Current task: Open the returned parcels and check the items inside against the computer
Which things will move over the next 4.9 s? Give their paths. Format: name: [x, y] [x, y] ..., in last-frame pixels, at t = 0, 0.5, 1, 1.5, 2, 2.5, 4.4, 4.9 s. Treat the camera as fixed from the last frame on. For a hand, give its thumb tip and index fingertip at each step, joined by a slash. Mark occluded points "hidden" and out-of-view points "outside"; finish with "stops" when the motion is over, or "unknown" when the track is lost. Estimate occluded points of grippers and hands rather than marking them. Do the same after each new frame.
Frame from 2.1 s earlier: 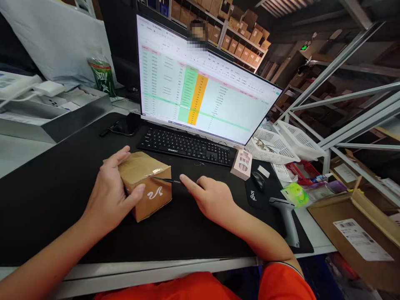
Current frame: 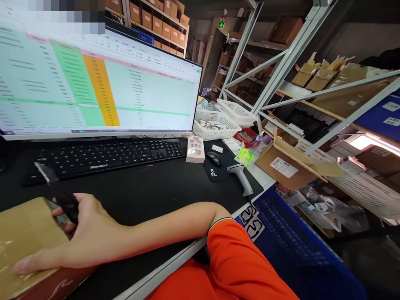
small taped cardboard box: hidden outside outside outside outside outside [15, 272] outside
black utility knife: hidden [46, 227] [17, 257] [77, 208] [30, 254] [18, 264] [82, 214] [115, 187]

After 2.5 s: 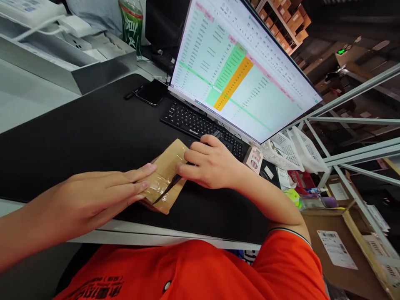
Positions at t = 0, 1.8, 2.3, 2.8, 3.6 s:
small taped cardboard box: [166, 177] [163, 174] [159, 168] [155, 161] [159, 156]
black utility knife: [179, 176] [198, 165] [203, 155] [225, 159] [225, 159]
bubble wrap pouch: hidden [160, 166] [161, 158] [163, 150] [167, 147]
left hand: [134, 197]/[156, 187] [127, 171]/[128, 162] unknown
right hand: [178, 174]/[180, 174] [160, 190]/[185, 158] [198, 166]/[203, 152] [194, 173]/[187, 157] [177, 176]/[182, 162]

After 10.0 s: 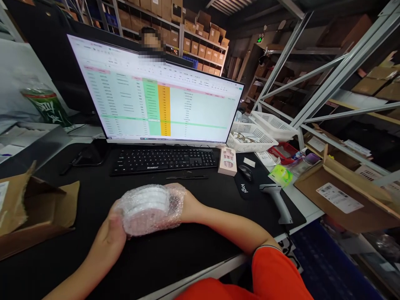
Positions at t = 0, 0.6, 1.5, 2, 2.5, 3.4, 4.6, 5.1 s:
bubble wrap pouch: [150, 209] [139, 220] [124, 236] stops
round white Sbeauty jar: [147, 204] [178, 175] [125, 201] [97, 196] [127, 205] [104, 198] [137, 207] [139, 207]
round white jar: hidden [160, 183] [135, 216] [119, 219] stops
grey barcode scanner: [277, 200] [277, 200] [260, 188] [265, 187] [159, 203] [172, 200] [250, 192] [250, 197]
right hand: [154, 232]/[160, 195] [180, 164]/[176, 173] [258, 180]/[265, 177] [258, 190]/[259, 190] [168, 227]/[171, 224] [176, 216]/[175, 211] [248, 195]/[251, 193] [179, 215]/[179, 197]

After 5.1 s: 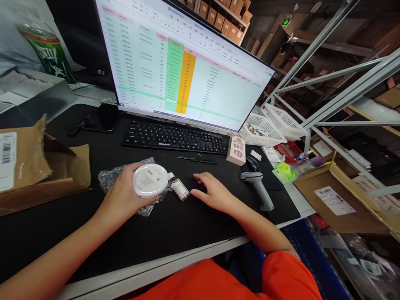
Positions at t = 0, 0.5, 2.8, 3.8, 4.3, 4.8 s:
round white Sbeauty jar: [151, 180] [137, 169] [138, 192] [138, 188] [115, 179] [134, 185]
round white Sbeauty lid: hidden [135, 174] [142, 194] [144, 189] [196, 168] [199, 177]
right hand: [190, 193]/[190, 176] [135, 194]/[137, 170] [140, 210]/[140, 176] [131, 213]/[145, 150] [194, 181]/[184, 158] [144, 195]/[133, 191]

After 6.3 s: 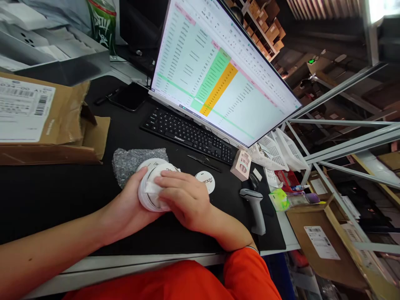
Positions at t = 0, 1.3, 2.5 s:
round white Sbeauty jar: [156, 186] [141, 162] [166, 193]
round white Sbeauty lid: [204, 182] [213, 177] [171, 198]
left hand: [149, 171]/[171, 170] [129, 140]/[154, 139] [168, 209]/[174, 171]
right hand: [165, 198]/[157, 199] [199, 191]/[209, 162] [175, 177]/[163, 158]

